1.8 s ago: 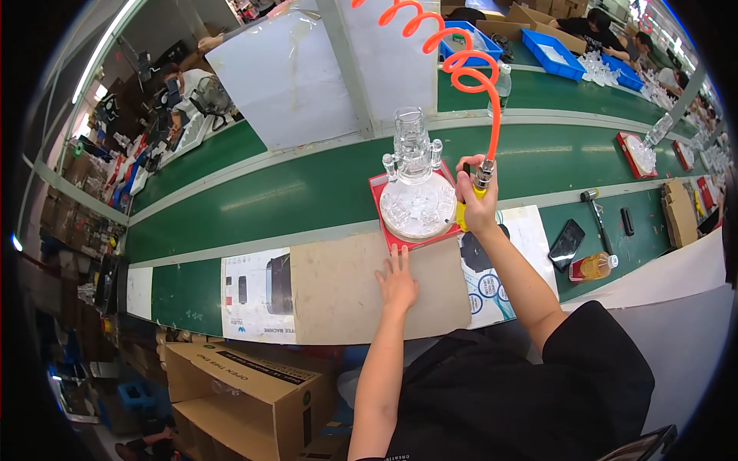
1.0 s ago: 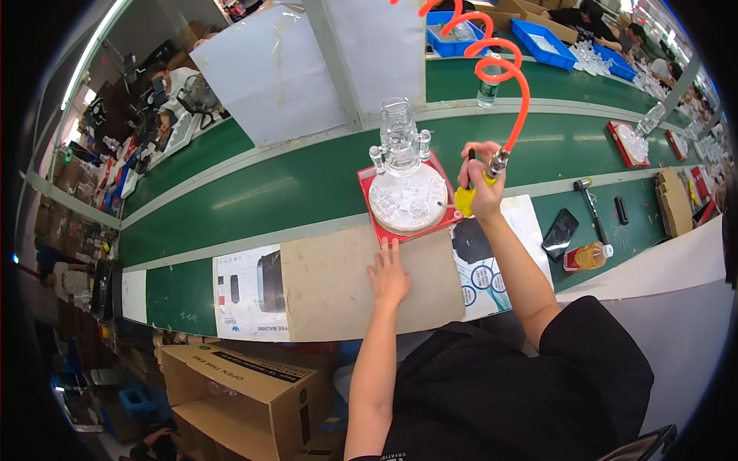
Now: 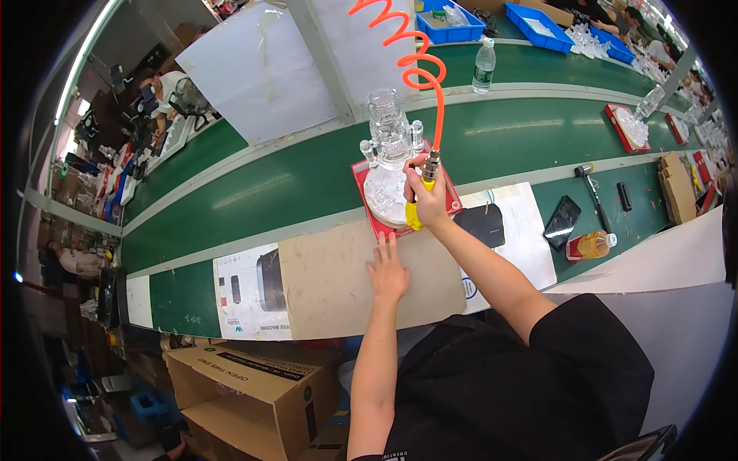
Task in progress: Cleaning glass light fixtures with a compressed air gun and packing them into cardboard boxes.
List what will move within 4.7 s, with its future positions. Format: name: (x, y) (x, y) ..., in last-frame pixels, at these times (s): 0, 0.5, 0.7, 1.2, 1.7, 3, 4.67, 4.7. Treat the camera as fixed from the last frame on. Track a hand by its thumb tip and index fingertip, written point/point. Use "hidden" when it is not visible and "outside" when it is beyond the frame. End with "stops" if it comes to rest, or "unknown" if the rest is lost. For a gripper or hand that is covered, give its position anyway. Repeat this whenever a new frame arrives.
yellow air gun with coiled orange hose: (419, 204) (477, 178) (476, 147) (437, 108) (464, 123) (490, 272) (428, 356) (428, 356)
glass light fixture on red base: (394, 181) (394, 181) (394, 181) (394, 181) (396, 188) (319, 347) (234, 351) (235, 339)
right hand: (409, 172)/(416, 163) (484, 140)/(484, 140) (481, 109)/(482, 112) (440, 82)/(443, 89) (477, 88)/(473, 86) (466, 274)/(475, 276) (279, 296)/(266, 261) (270, 284)/(262, 248)

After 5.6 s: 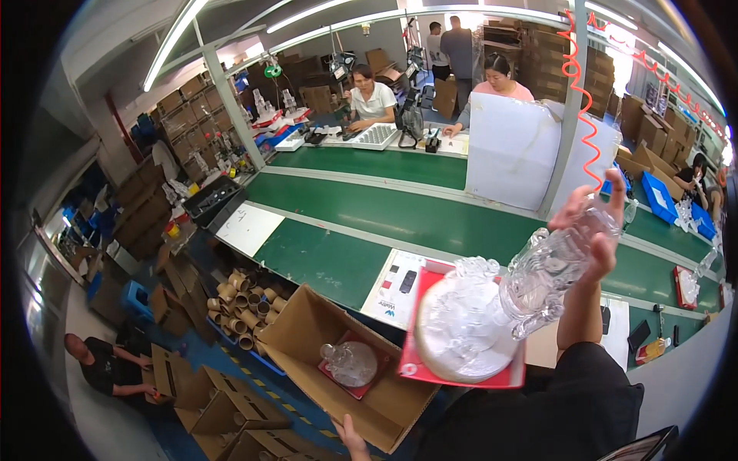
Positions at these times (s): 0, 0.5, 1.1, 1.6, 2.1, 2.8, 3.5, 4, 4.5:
glass light fixture on red base: (490, 311) (366, 362) (357, 367) (356, 383) (379, 388) (381, 384) (386, 390) (395, 392) (393, 391)
open cardboard box: (346, 366) (323, 328) (345, 356) (347, 356) (349, 358) (352, 360) stops
right hand: (598, 240)/(602, 167) (441, 231)/(438, 214) (360, 296)/(371, 268) (330, 359)/(332, 334) (328, 369)/(329, 355) (355, 369)/(332, 352) (352, 390)/(344, 375) (351, 382)/(361, 375) (384, 421)/(392, 414)

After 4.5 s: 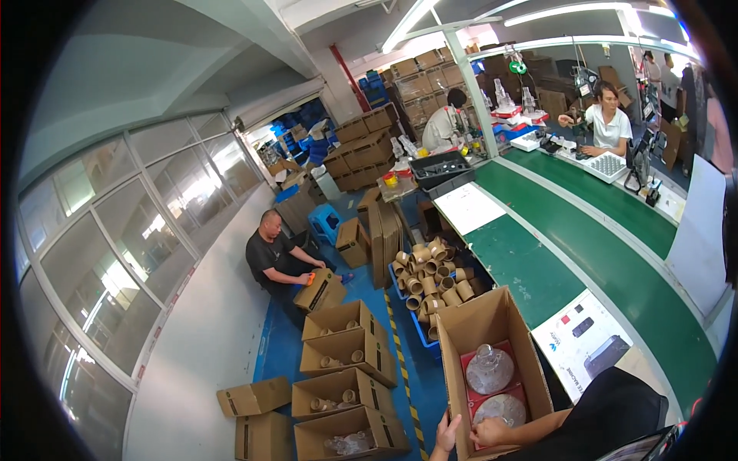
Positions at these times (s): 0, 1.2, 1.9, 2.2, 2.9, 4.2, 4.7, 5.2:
open cardboard box: (494, 371) (497, 373) (487, 380) (487, 379) (488, 380) (502, 384) (507, 373) (492, 376)
left hand: (460, 414)/(457, 402) (461, 415)/(457, 401) (455, 421)/(453, 408) (455, 417)/(455, 405) (457, 420)/(455, 408) (475, 431)/(465, 415) (471, 415)/(462, 404) outside
right hand: (471, 434)/(480, 433) (481, 421)/(483, 420) (479, 424)/(482, 424) (486, 434)/(488, 430) (476, 388)/(491, 381) (505, 416)/(512, 418) (498, 411)/(503, 404) outside/(491, 452)

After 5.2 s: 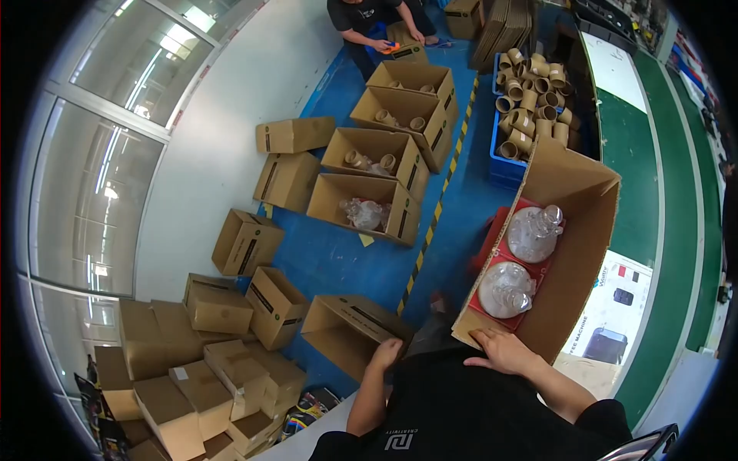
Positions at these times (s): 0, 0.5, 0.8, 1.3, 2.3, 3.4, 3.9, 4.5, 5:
glass light fixture on red base: (507, 289) (519, 294) (498, 259) (388, 251) (386, 248) (354, 240) (357, 195) (357, 195) hidden
open cardboard box: (536, 254) (488, 250) (422, 243) (292, 240) (319, 228) (311, 248) (304, 209) stops
glass light fixture on red base: (534, 233) (514, 235) (469, 215) (297, 243) (316, 242) hidden hidden hidden hidden
left hand: (403, 343)/(401, 343) (377, 330)/(380, 330) (352, 305)/(357, 303) (331, 308)/(336, 306) (351, 323)/(348, 321) (307, 334)/(312, 331) (323, 340)/(330, 339) (343, 308)/(347, 305) (333, 347)/(337, 344)
right hand: (470, 358)/(475, 333) (484, 330)/(480, 320) (460, 296)/(464, 291) (395, 286)/(395, 283) (383, 239)/(383, 243) (361, 251)/(366, 254) (355, 236)/(362, 235) (374, 184)/(375, 186) (329, 221)/(333, 222)

